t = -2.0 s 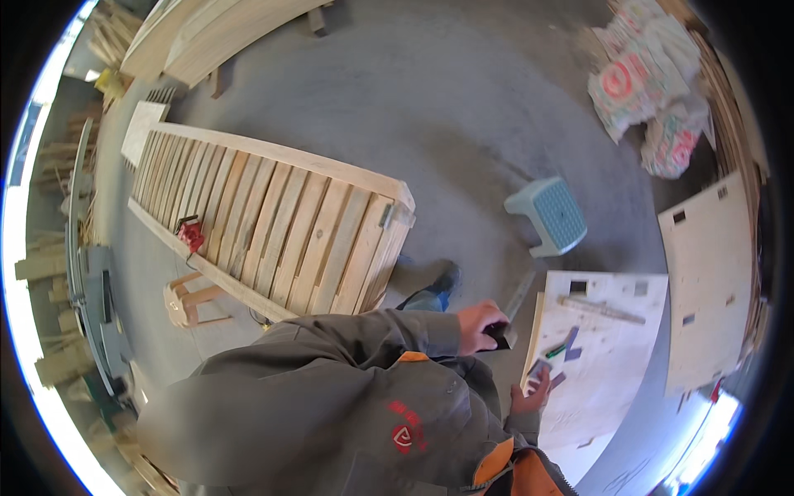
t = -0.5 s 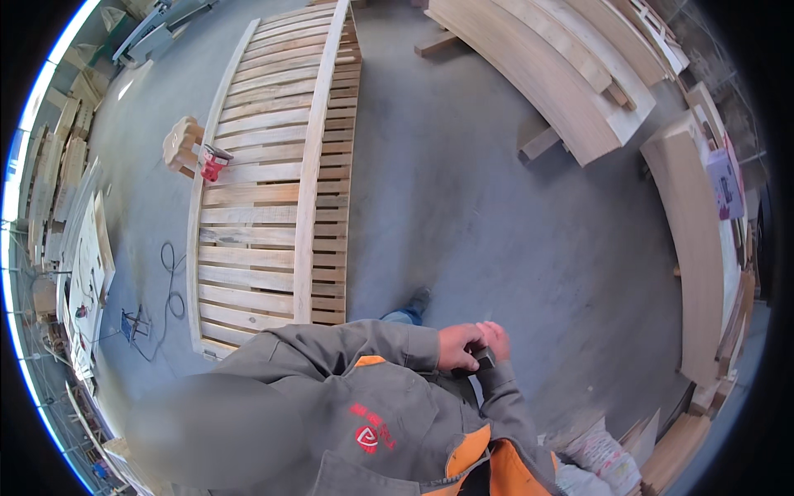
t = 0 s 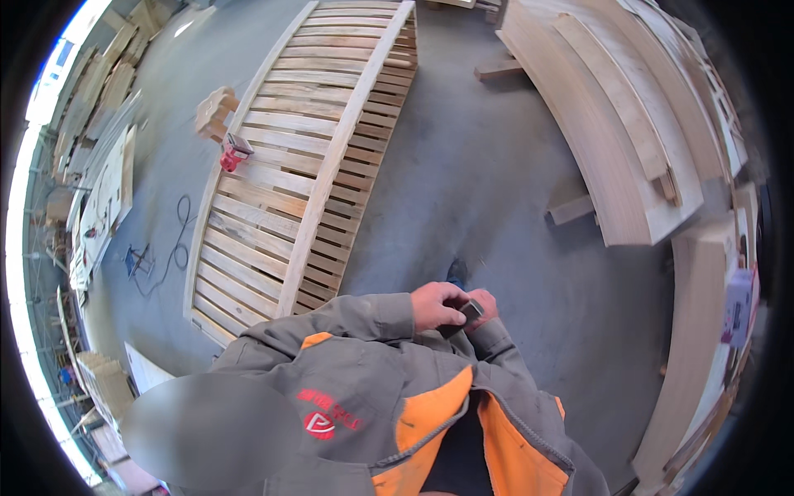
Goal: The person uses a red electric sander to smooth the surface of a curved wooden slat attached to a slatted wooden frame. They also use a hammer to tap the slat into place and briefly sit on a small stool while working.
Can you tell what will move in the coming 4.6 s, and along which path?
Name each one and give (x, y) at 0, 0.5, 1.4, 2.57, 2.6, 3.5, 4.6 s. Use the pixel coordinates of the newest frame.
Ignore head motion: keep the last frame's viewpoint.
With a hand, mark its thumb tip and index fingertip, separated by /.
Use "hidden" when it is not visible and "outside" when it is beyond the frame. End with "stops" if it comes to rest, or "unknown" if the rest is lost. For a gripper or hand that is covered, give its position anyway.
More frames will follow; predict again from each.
metal hammer with square head: (469, 312) (490, 196) (417, 140) (393, 137) (393, 138) (383, 140) (392, 135)
left hand: (459, 321)/(469, 302) (400, 198)/(402, 199) (354, 150)/(362, 157) (361, 142)/(369, 148) (358, 140)/(366, 146) (345, 145)/(352, 153) (342, 137)/(354, 140)
right hand: (460, 311)/(462, 309) (493, 214)/(502, 213) (427, 144)/(436, 141) (392, 142)/(398, 139) (393, 142)/(400, 139) (389, 141)/(395, 138) (397, 138)/(404, 134)

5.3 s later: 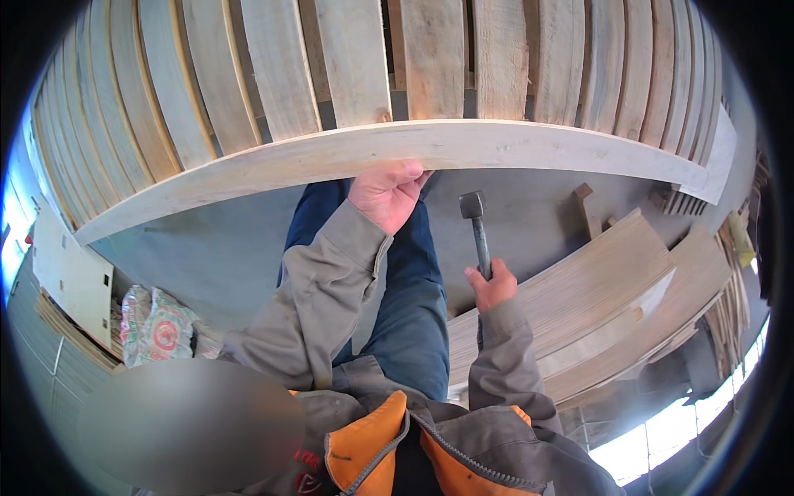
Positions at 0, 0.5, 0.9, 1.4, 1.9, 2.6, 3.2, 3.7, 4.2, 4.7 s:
metal hammer with square head: (478, 229) (477, 209) (456, 184) (449, 182) (450, 185) (484, 243) (493, 204) (444, 199) (461, 207) (442, 213)
left hand: (414, 165)/(413, 136) (412, 166)/(408, 137) (407, 169)/(408, 138) (405, 168)/(411, 137) (407, 177)/(410, 147) (413, 169)/(416, 136) (377, 147)/(406, 123) (369, 147)/(395, 123) (356, 150)/(396, 129) (361, 144)/(389, 123)
right hand: (471, 270)/(483, 276) (464, 248)/(475, 258) (439, 188)/(447, 177) (435, 196)/(445, 182) (437, 200)/(451, 194) (474, 282)/(485, 292) (485, 241)/(470, 247) (435, 241)/(434, 250) (438, 249)/(439, 261) (421, 257)/(427, 263)

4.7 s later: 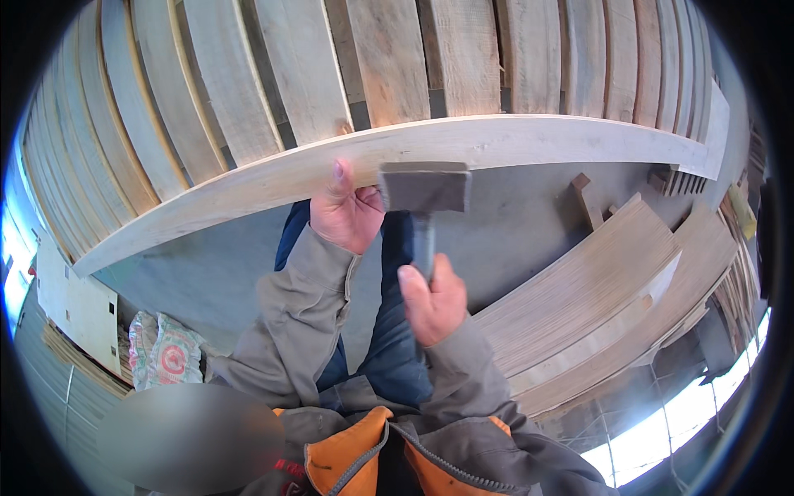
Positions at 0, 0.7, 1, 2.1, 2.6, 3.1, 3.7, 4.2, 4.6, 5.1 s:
metal hammer with square head: (423, 223) (454, 221) (415, 217) (471, 230) (414, 218) (401, 213) (430, 228) (450, 236) (421, 218) (399, 224)
left hand: (327, 159)/(357, 134) (309, 166)/(359, 133) (315, 166)/(357, 133) (306, 168)/(360, 130) (312, 163)/(357, 130) (306, 160)/(351, 129) (313, 172)/(356, 138) (307, 179)/(355, 144) (307, 167)/(353, 135) (315, 165)/(359, 135)
right hand: (404, 273)/(413, 278) (469, 241)/(438, 249) (404, 243)/(402, 251) (460, 251)/(421, 263) (411, 240)/(393, 255) (399, 240)/(383, 257) (422, 257)/(403, 270) (441, 257)/(418, 269) (414, 242)/(396, 259) (397, 254)/(381, 272)

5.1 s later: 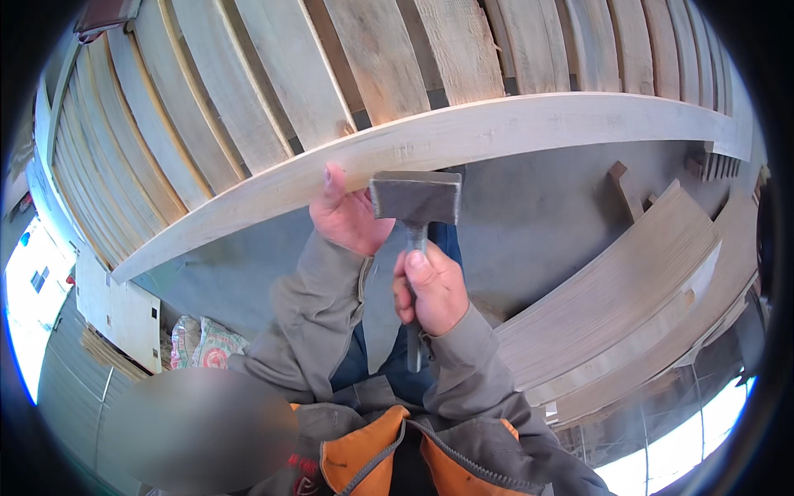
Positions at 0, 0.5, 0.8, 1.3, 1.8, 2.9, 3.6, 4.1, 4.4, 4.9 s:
metal hammer with square head: (416, 227) (498, 263) (507, 264) (513, 253) (510, 249) (533, 261) (525, 259) (521, 253) (530, 254) (528, 252)
left hand: (323, 173)/(369, 140) (413, 187)/(422, 170) (398, 205)/(387, 134) (377, 188)/(378, 101) (408, 196)/(402, 134) (450, 140)/(469, 160) (468, 147)/(456, 142) (453, 137)/(441, 141) (457, 177)/(449, 179) (451, 146)/(451, 146)
right hand: (413, 258)/(400, 276) (492, 281)/(483, 299) (501, 288)/(497, 307) (504, 274)/(503, 294) (497, 274)/(502, 295) (523, 283)/(524, 297) (514, 283)/(516, 294) (514, 278)/(514, 288) stops

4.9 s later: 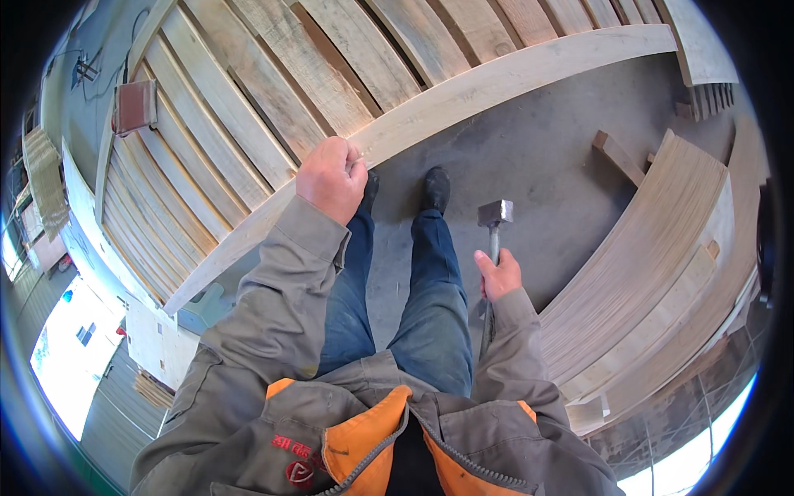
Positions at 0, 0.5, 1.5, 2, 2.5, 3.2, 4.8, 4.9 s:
metal hammer with square head: (495, 232) (494, 235) (364, 215) (228, 155) (223, 168) (227, 177) stops
left hand: (357, 160)/(351, 161) (363, 151)/(357, 151) (317, 268)/(314, 253) (301, 280)/(300, 271) (295, 279)/(294, 270) (306, 341)/(307, 338) (282, 394)/(287, 391) (262, 388)/(269, 385)
right hand: (478, 254)/(486, 263) (478, 255)/(486, 264) (397, 250)/(415, 234) (277, 166)/(275, 142) (294, 182)/(295, 164) (496, 237)/(508, 215) (209, 305)/(195, 281) (208, 306)/(192, 283)

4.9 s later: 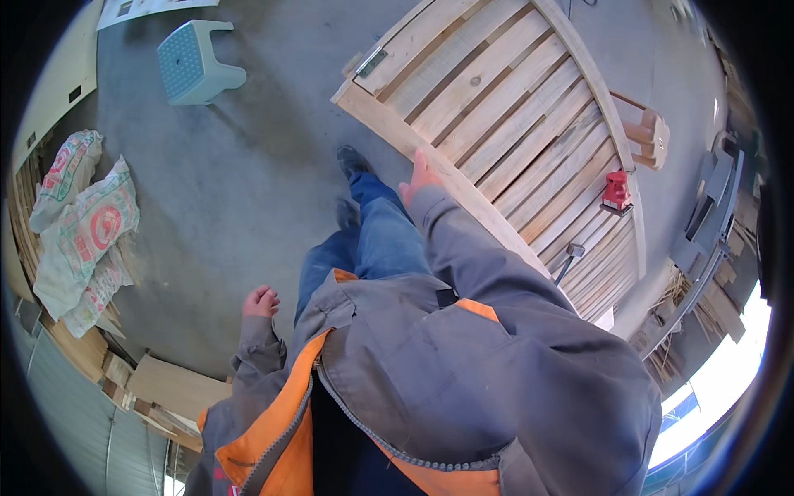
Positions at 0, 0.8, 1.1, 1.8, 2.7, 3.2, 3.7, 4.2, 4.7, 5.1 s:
left hand: (272, 295)/(271, 291) (228, 197)/(229, 193) (210, 128)/(212, 126) (149, 74)/(151, 76) outside unknown
right hand: (403, 188)/(423, 152) (389, 181)/(418, 157) (383, 186)/(406, 182) (332, 30)/(356, 35) outside outside outside outside outside (625, 45)/(615, 53)

